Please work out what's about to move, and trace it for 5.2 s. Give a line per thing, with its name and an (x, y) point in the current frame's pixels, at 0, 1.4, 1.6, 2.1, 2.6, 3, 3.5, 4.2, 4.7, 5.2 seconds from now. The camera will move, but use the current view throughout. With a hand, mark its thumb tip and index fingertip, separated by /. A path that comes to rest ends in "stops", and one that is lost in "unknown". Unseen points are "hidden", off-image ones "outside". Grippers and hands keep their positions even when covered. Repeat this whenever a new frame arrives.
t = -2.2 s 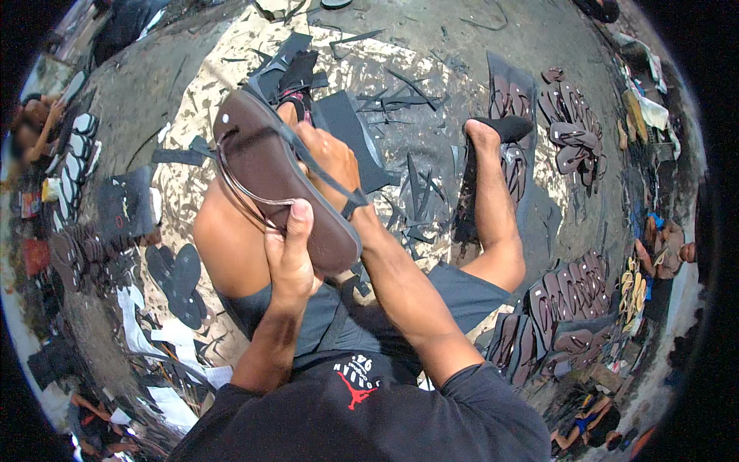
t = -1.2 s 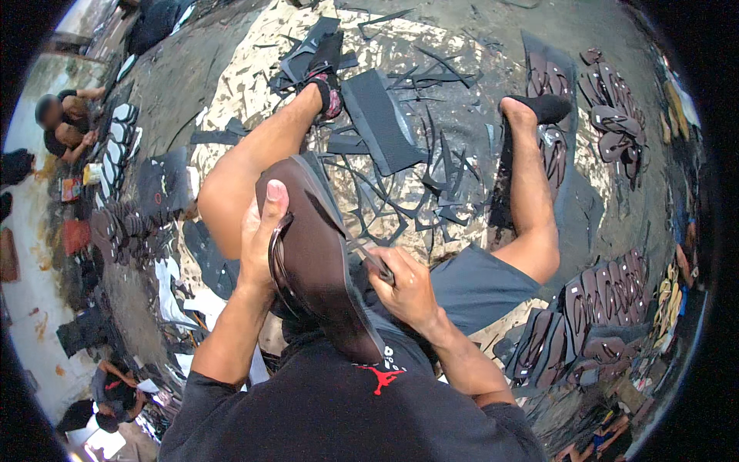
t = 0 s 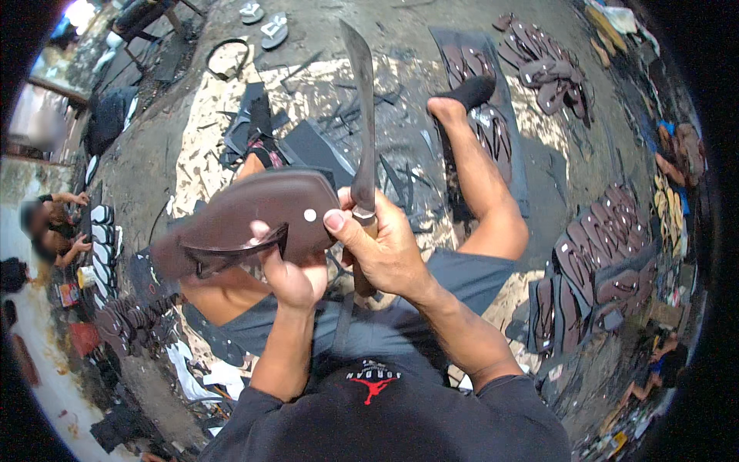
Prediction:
long knife with wooden handle: (365, 156) (333, 258) (290, 246) (401, 216) (524, 245) (598, 324) (618, 305) (408, 117) (452, 182) (414, 200)
brown flip-flop: (248, 225) (273, 266) (269, 268) (333, 229) (553, 97) stops
brown flip-flop: hidden hidden hidden hidden (622, 292) (622, 292) (630, 263) (410, 105) (351, 171) (351, 159)
brown flip-flop on rubber backing: hidden hidden hidden hidden hidden (621, 311) (623, 284) (428, 88) (352, 141) (351, 133)
rubber sheet with brown flip-flop pair: hidden hidden hidden hidden (646, 279) (646, 279) (644, 285) (527, 148) (463, 153) (461, 143)
left hand: (261, 233)/(286, 189) (275, 266)/(304, 248) (277, 274)/(302, 256) (302, 254)/(335, 251) (324, 249)/(332, 241) (327, 236)/(333, 233) (321, 225)/(331, 224) (398, 196)/(379, 161) (372, 159)/(383, 168) (382, 144)/(388, 162)
right hand: (332, 215)/(336, 206) (374, 287)/(370, 267) (336, 271)/(332, 251) (386, 220)/(388, 232) (517, 262)/(532, 255) (578, 320)/(575, 323) (611, 291)/(608, 296) (357, 111)/(348, 126) (432, 215)/(440, 202) (407, 220)/(418, 215)

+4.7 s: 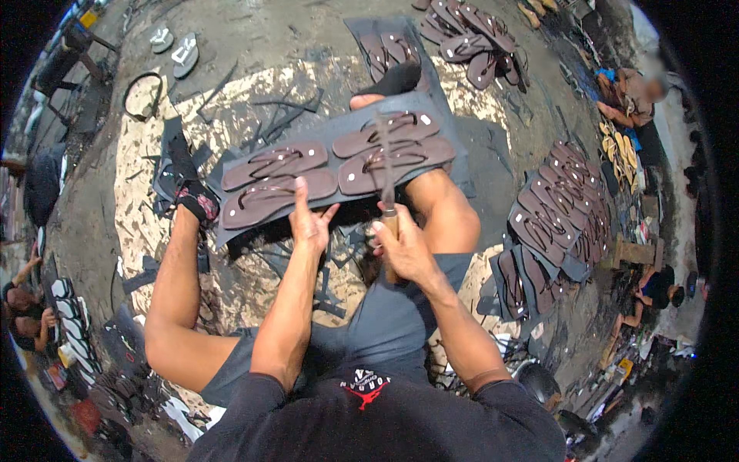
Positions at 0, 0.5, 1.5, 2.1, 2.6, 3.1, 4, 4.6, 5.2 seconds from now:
long knife with wooden handle: (387, 185) (352, 212) (217, 113) (285, 138) (288, 284) (246, 257) (170, 200) (272, 327) (191, 343)
brown flip-flop: (281, 198) (277, 190) (181, 270) (241, 305) (181, 297) (190, 301) (199, 321) (239, 378) (236, 375)
brown flip-flop on rubber backing: (275, 165) (270, 161) (251, 227) (298, 235) (192, 213) (223, 212) (282, 199) stops
left hand: (299, 179)/(313, 183) (305, 164)/(316, 179) (213, 285)/(199, 267) (271, 314)/(260, 284) (179, 288)/(187, 266) (206, 295)/(195, 277) (245, 350)/(225, 321) (178, 340)/(196, 318) (208, 354)/(203, 330)
right hand: (373, 224)/(379, 208) (349, 236)/(359, 226) (266, 231)/(263, 200) (301, 178)/(289, 179) (325, 307)/(312, 291) (261, 289)/(245, 267) (168, 248)/(175, 250) (313, 335)/(300, 321) (252, 315)/(226, 306)

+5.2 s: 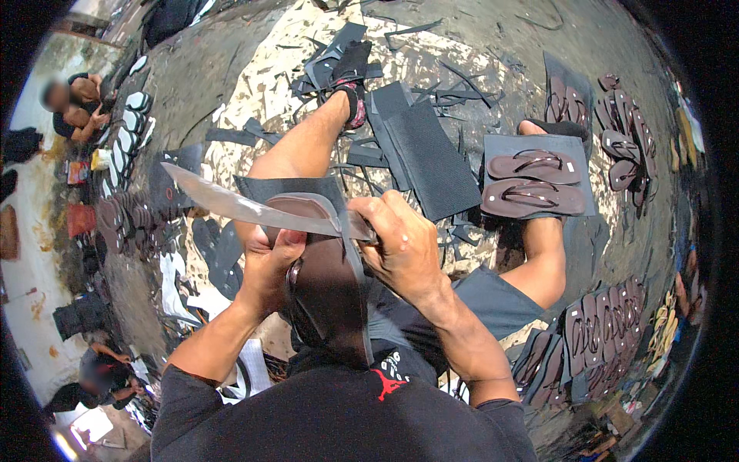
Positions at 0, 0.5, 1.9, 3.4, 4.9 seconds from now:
long knife with wooden handle: (283, 216) (352, 236) (415, 249) (406, 134) (334, 234)
brown flip-flop: (323, 277) (342, 295) (332, 204) (353, 248) (346, 299)
left hand: (297, 237)/(304, 212) (326, 262)/(339, 239) (330, 200)/(352, 189) (319, 211)/(348, 194) (354, 288)/(360, 277)
right hand: (364, 232)/(355, 207) (432, 254)/(419, 226) (436, 292)/(440, 266) (376, 201)/(380, 186) (419, 262)/(410, 236)

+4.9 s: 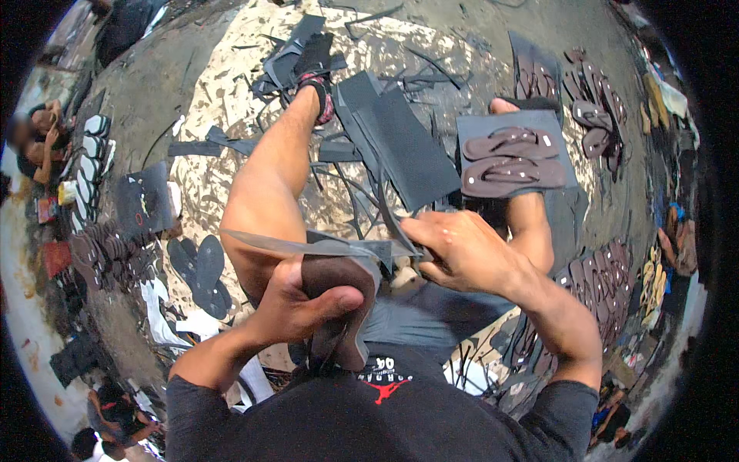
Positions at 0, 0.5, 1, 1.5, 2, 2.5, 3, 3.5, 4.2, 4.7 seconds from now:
long knife with wooden handle: (323, 246) (347, 193) (384, 208) (402, 184) (643, 213) (610, 195) (553, 173) (490, 132) (305, 115) (221, 123)
brown flip-flop: (341, 306) (369, 287) (294, 186) (297, 184) (556, 33) (592, 152) stops
brown flip-flop on rubber backing: (410, 150) (410, 150) (410, 150) (410, 150) (410, 150) (410, 163) (531, 199) (401, 203) (313, 213) (305, 221)
left hand: (356, 302)/(359, 288) (320, 288)/(362, 254) (327, 184)/(340, 169) (353, 204)/(364, 200) (620, 83)/(615, 97) (403, 172)/(423, 151) (427, 186)/(494, 200) (357, 176)/(361, 155) (310, 218)/(298, 202) (306, 233)/(291, 213)
right hand: (416, 262)/(403, 238) (447, 254)/(399, 206) (402, 256)/(410, 216) (403, 205)/(384, 216) (627, 196)/(623, 193) (524, 350)/(528, 350) (541, 209)/(506, 187) (464, 199)/(456, 169) (380, 243)/(378, 220) (299, 181)/(307, 160)

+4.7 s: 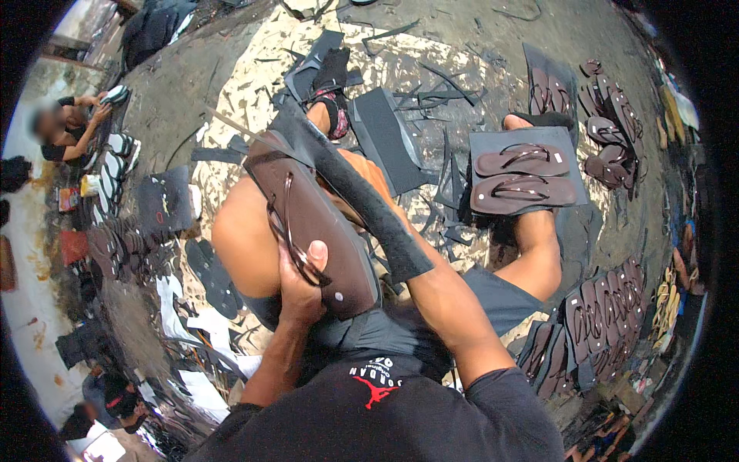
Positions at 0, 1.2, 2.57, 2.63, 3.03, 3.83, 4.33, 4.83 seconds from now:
long knife with wooden handle: (242, 129) (322, 239) (373, 232) (369, 231) (327, 206) (353, 107) (349, 271) (284, 207)
brown flip-flop on rubber backing: (312, 225) (347, 309) (329, 208) (330, 215) (313, 191) (336, 198) (346, 324) (347, 331)
left hand: (314, 237)/(303, 218) (338, 280)/(352, 267) (308, 197)/(325, 180) (313, 202)/(328, 185) (311, 212)/(326, 200) (339, 240)/(334, 214) (288, 227)/(300, 215) (315, 258)/(321, 236)
right hand: (312, 189)/(322, 169) (399, 269)/(388, 242) (406, 267)/(402, 246) (405, 260)/(401, 240) (379, 240)/(369, 215) (339, 149)/(344, 147) (376, 296)/(375, 277) (350, 246)/(342, 218)

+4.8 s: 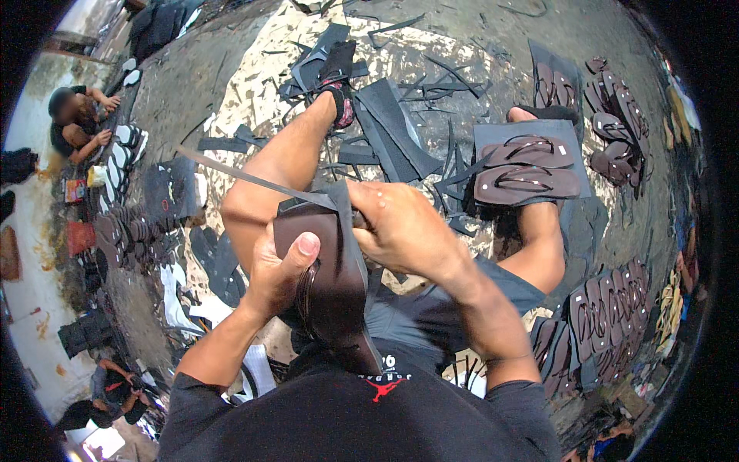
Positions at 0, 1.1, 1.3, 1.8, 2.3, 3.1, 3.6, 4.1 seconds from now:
long knife with wooden handle: (283, 188) (376, 162) (538, 145) (406, 233) (378, 185) (579, 205) (464, 182) (449, 236)
brown flip-flop on rubber backing: (327, 283) (382, 297) (362, 256) (307, 208) (311, 226) (550, 140) (614, 121) (614, 121)
rubber sheet with brown flip-flop pair: (527, 165) (527, 165) (527, 165) (527, 165) (527, 165) (496, 176) (409, 157) (429, 153)
left hand: (311, 236)/(319, 218) (392, 270)/(397, 246) (318, 214)/(350, 204) (316, 196)/(349, 185) (328, 242)/(340, 226) (470, 151)/(480, 146) (403, 174)/(398, 176) (396, 154)/(406, 167)
right hand: (346, 226)/(339, 199) (414, 232)/(412, 220) (472, 212)/(463, 197) (434, 273)/(435, 251) (367, 206)/(371, 196) (585, 204)/(554, 198) (444, 206)/(457, 194) (452, 274)/(460, 261)

